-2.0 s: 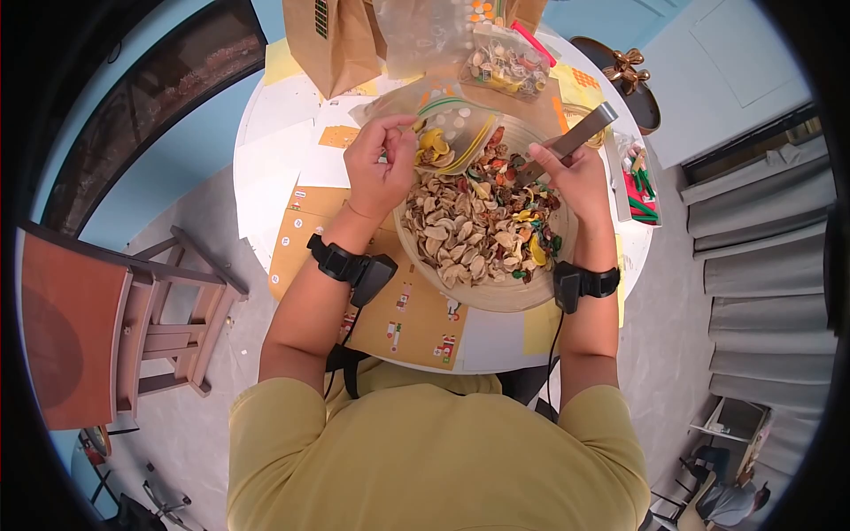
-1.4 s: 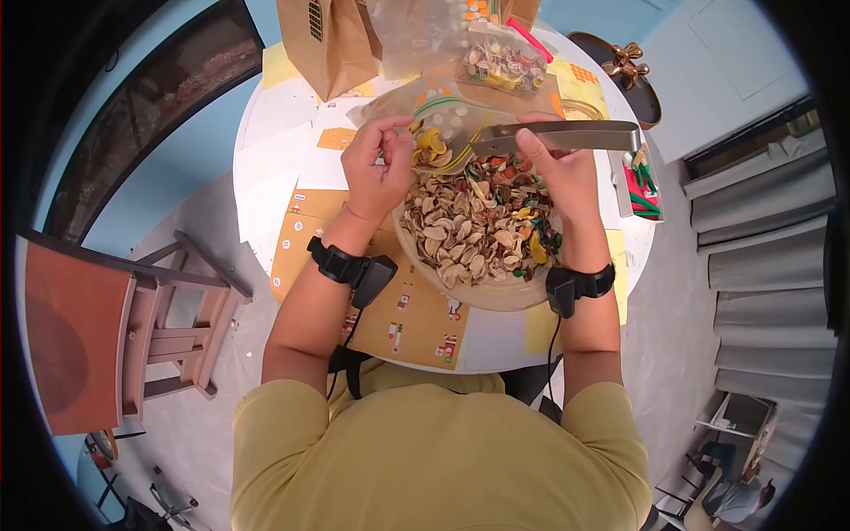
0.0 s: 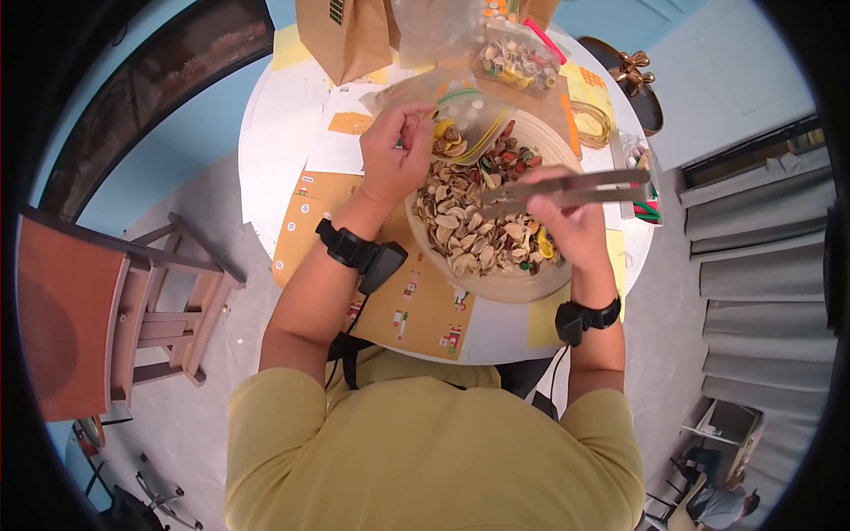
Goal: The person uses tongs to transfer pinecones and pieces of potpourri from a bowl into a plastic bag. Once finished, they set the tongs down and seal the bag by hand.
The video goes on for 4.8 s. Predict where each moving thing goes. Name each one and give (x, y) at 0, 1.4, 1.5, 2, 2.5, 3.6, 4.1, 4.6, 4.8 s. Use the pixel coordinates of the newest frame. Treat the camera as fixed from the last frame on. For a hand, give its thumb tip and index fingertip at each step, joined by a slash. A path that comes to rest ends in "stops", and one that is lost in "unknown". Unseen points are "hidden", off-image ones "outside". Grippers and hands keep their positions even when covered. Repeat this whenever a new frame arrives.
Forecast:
metal tongs: (566, 191) (585, 147) (581, 156) (537, 182) (569, 167) (574, 154) (544, 157) (565, 155) (579, 148)
right hand: (523, 202)/(528, 182) (542, 132)/(546, 123) (542, 146)/(549, 135) (490, 184)/(498, 168) (516, 161)/(523, 149) (528, 143)/(531, 140) (496, 167)/(508, 155) (513, 162)/(522, 152) (536, 140)/(545, 124)

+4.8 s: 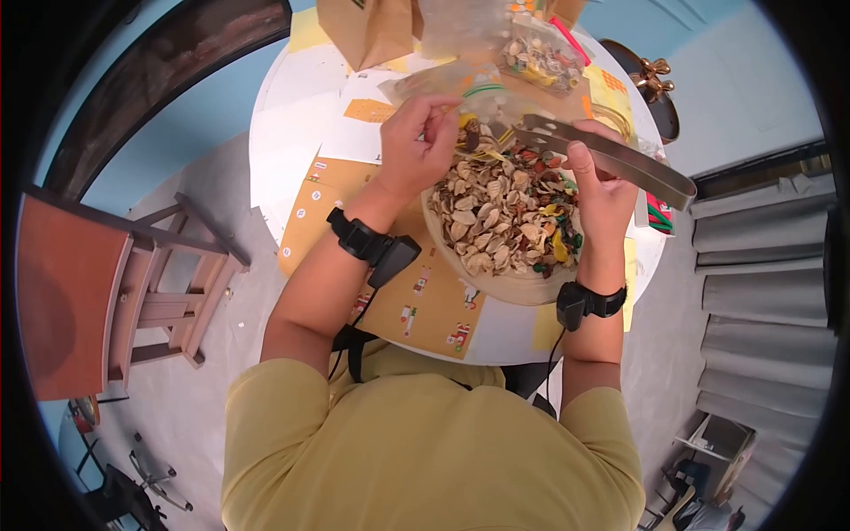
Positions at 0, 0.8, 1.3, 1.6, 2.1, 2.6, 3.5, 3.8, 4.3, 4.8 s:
metal tongs: (606, 154) (584, 155) (590, 154) (569, 151) (584, 154) (601, 151) (588, 148) (575, 150) (571, 150) (581, 150)
clear dotted zip bag with green and yellow seal: (465, 101) (455, 99) (459, 101) (452, 98) (441, 95) (459, 100) (474, 106) (469, 106) (420, 100) (406, 101)
left hand: (451, 116)/(455, 103) (464, 130)/(478, 123) (466, 128)/(477, 118) (465, 127)/(476, 118) (463, 129)/(472, 122) (467, 127)/(478, 116) (463, 127)/(472, 116) (461, 128)/(472, 117) (461, 137)/(463, 125) (471, 143)/(470, 127)
right hand: (563, 143)/(572, 127) (560, 145)/(564, 129) (550, 149)/(558, 146) (528, 157)/(534, 157) (552, 146)/(554, 145) (570, 133)/(570, 132) (546, 148)/(552, 146) (538, 150)/(543, 150) (546, 148)/(548, 145) (555, 148)/(560, 143)

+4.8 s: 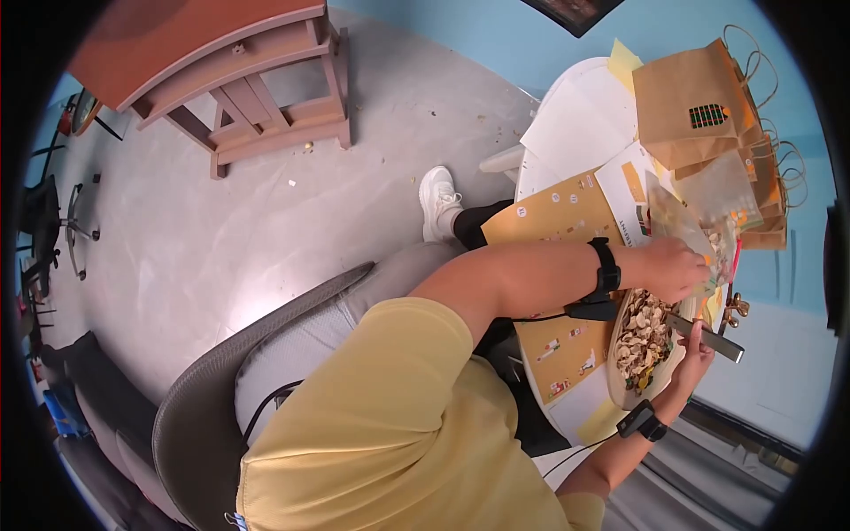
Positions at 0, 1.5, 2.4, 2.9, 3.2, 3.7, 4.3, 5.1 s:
metal tongs: (704, 336) (702, 343) (714, 347) (717, 354) (737, 333) (708, 345) (723, 341) (733, 342)
clear dotted zip bag with green and yellow seal: (680, 223) (692, 234) (709, 270) (708, 269) (710, 262) stops
right hand: (696, 323)/(695, 320) (689, 330)/(691, 328) (704, 332)/(702, 331) (711, 337)/(709, 335) (731, 316)/(731, 310) (700, 331)/(694, 332) (721, 327)/(716, 324) (731, 324)/(729, 319)

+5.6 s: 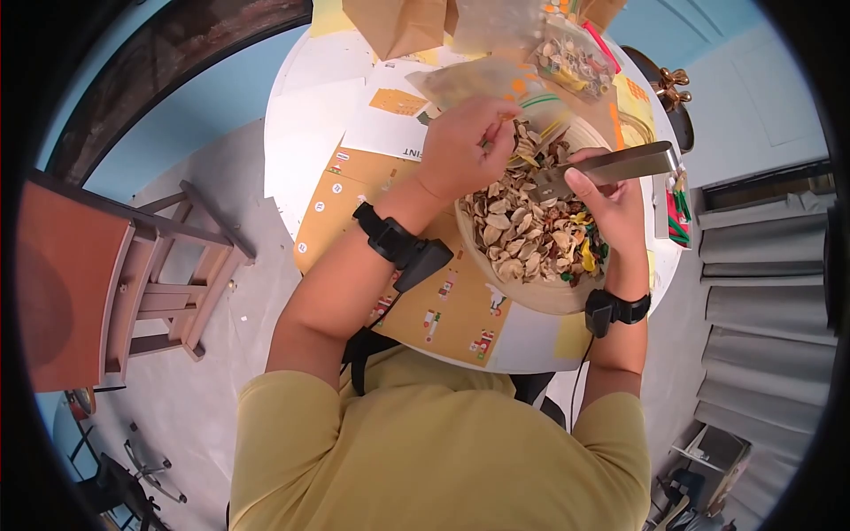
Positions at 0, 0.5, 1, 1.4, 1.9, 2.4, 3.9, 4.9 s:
metal tongs: (604, 169) (628, 164) (626, 170) (636, 251) (654, 210) (648, 160) (639, 152) (648, 130)
clear dotted zip bag with green and yellow seal: (489, 93) (490, 94) (496, 95) (498, 99) (504, 99) (510, 98) hidden (507, 93)
right hand: (566, 173)/(574, 162) (597, 158)/(596, 155) (597, 165)/(597, 160) (596, 252)/(606, 234) (615, 201)/(619, 193) (620, 151)/(622, 149) (601, 148)/(603, 141) (617, 117)/(615, 127)

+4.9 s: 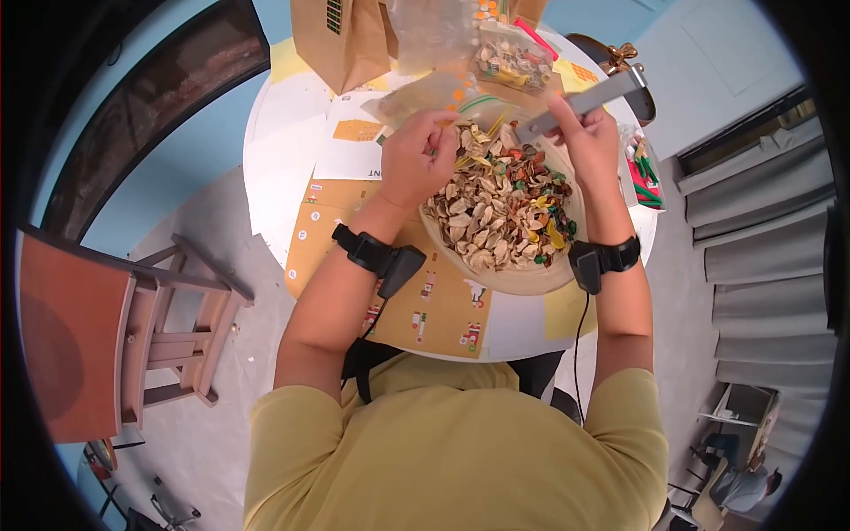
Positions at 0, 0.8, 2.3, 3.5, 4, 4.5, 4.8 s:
metal tongs: (580, 104) (557, 141) (633, 164) (634, 173) (620, 167) (606, 166) (596, 169)
clear dotted zip bag with green and yellow seal: (442, 102) (438, 102) (461, 104) (459, 57) (486, 104) (486, 106) (481, 109)
left hand: (451, 130)/(455, 120) (449, 130)/(452, 119) (448, 123)/(445, 113) (434, 72)/(431, 68) (462, 86)/(436, 65) (468, 111)/(447, 108) (457, 119)/(448, 117)
right hand: (547, 99)/(550, 109) (522, 151)/(526, 154) (626, 149)/(615, 147) (627, 157)/(617, 158) (605, 156)/(598, 164) (592, 159)/(589, 171) (581, 162)/(576, 171)

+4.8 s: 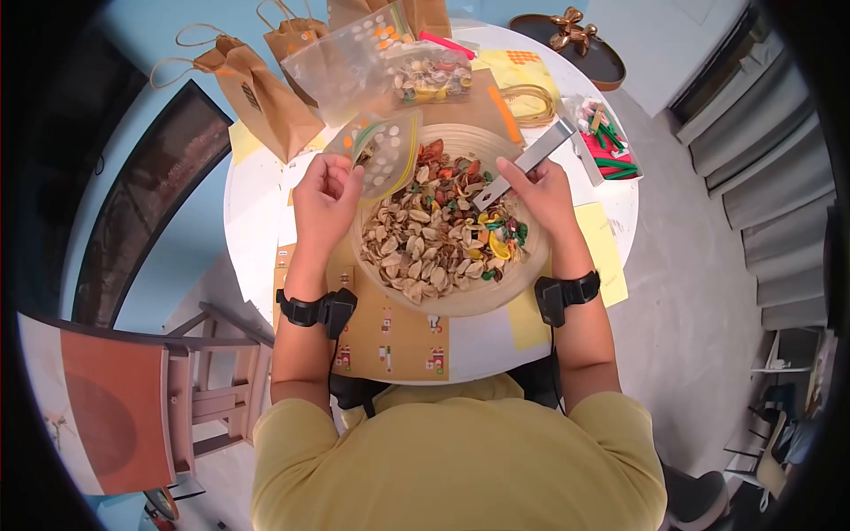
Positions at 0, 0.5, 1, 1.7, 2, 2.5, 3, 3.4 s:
metal tongs: (525, 163) (552, 159) (553, 220) (558, 239) (556, 231) (555, 229) (493, 164) (558, 207)
small green potpourri piece: hidden hidden hidden hidden hidden (494, 212) (409, 164) hidden
left hand: (357, 170)/(350, 170) (347, 179)/(340, 170) stops
right hand: (500, 163)/(506, 172) (526, 155)/(528, 157) (516, 227)/(527, 207) (514, 240)/(523, 217) (516, 236)/(523, 221) (525, 229)/(528, 216) (450, 179)/(455, 159) (520, 214)/(528, 201)

